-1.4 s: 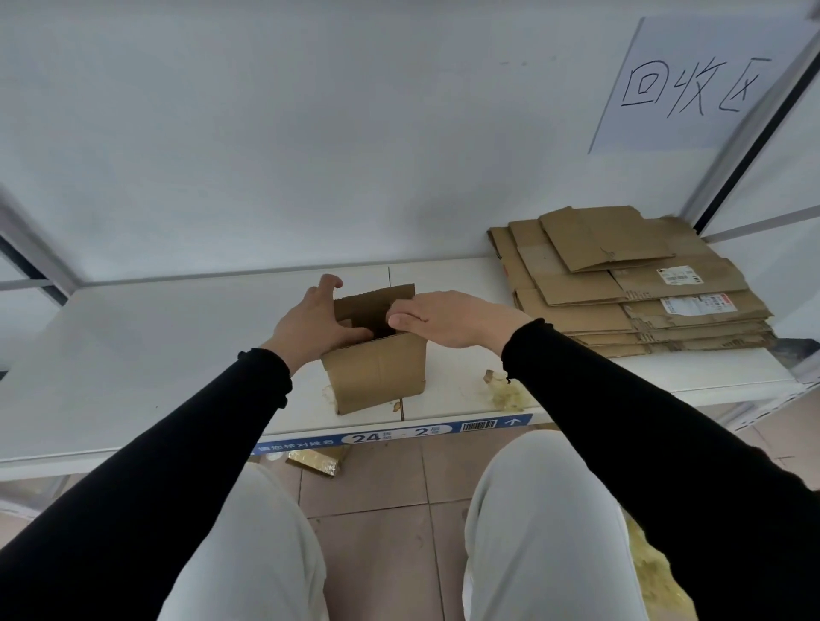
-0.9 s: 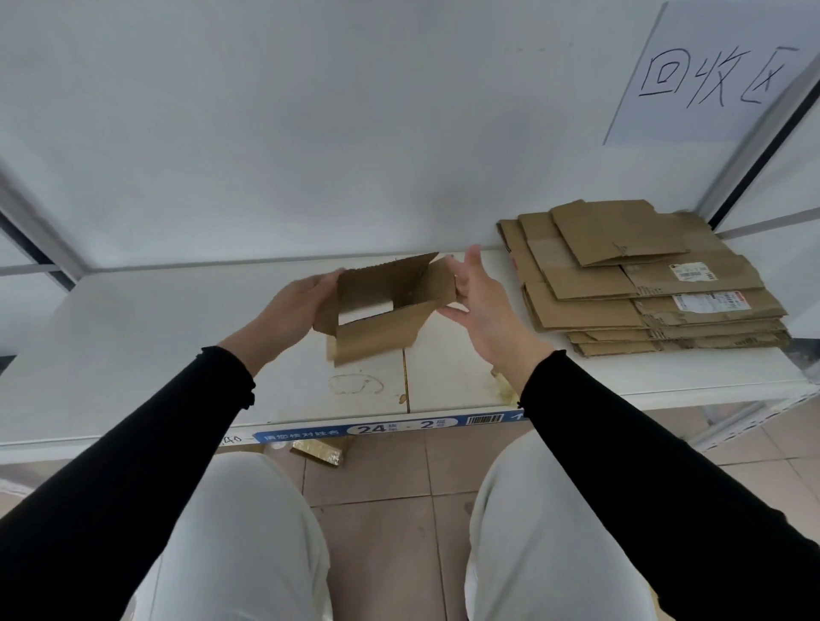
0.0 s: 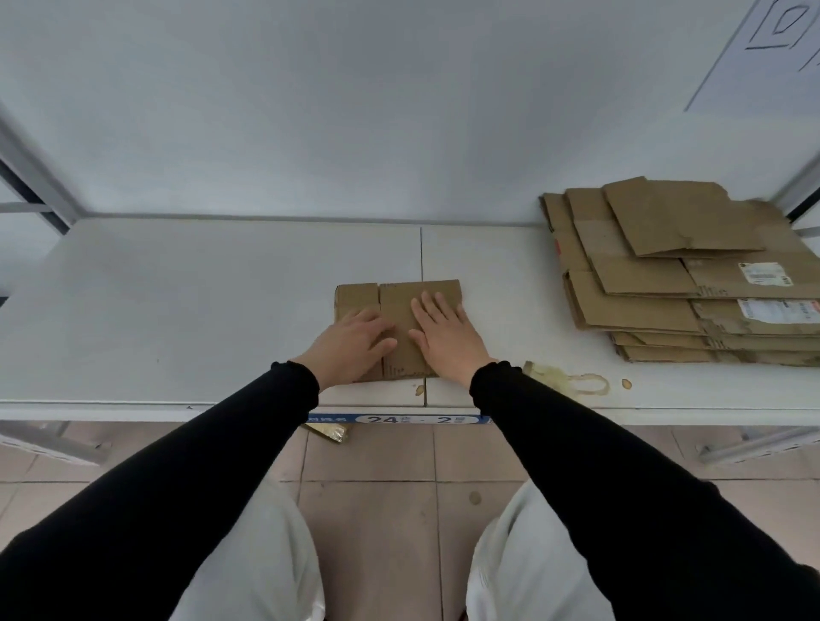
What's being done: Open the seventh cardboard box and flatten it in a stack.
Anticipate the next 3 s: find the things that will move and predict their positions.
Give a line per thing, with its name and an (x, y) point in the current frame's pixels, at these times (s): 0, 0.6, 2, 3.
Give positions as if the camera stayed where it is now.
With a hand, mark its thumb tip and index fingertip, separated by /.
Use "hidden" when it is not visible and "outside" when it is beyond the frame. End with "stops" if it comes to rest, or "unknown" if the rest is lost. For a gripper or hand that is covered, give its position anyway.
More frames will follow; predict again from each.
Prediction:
small brown cardboard box: (398, 329) (399, 329) (548, 230) (672, 226)
left hand: (394, 337)/(393, 317) (405, 332)/(394, 295) (509, 245)/(486, 198) (644, 234)/(630, 210)
right hand: (415, 328)/(418, 299) (417, 319)/(420, 289) (593, 256)/(614, 225) (716, 247)/(728, 240)

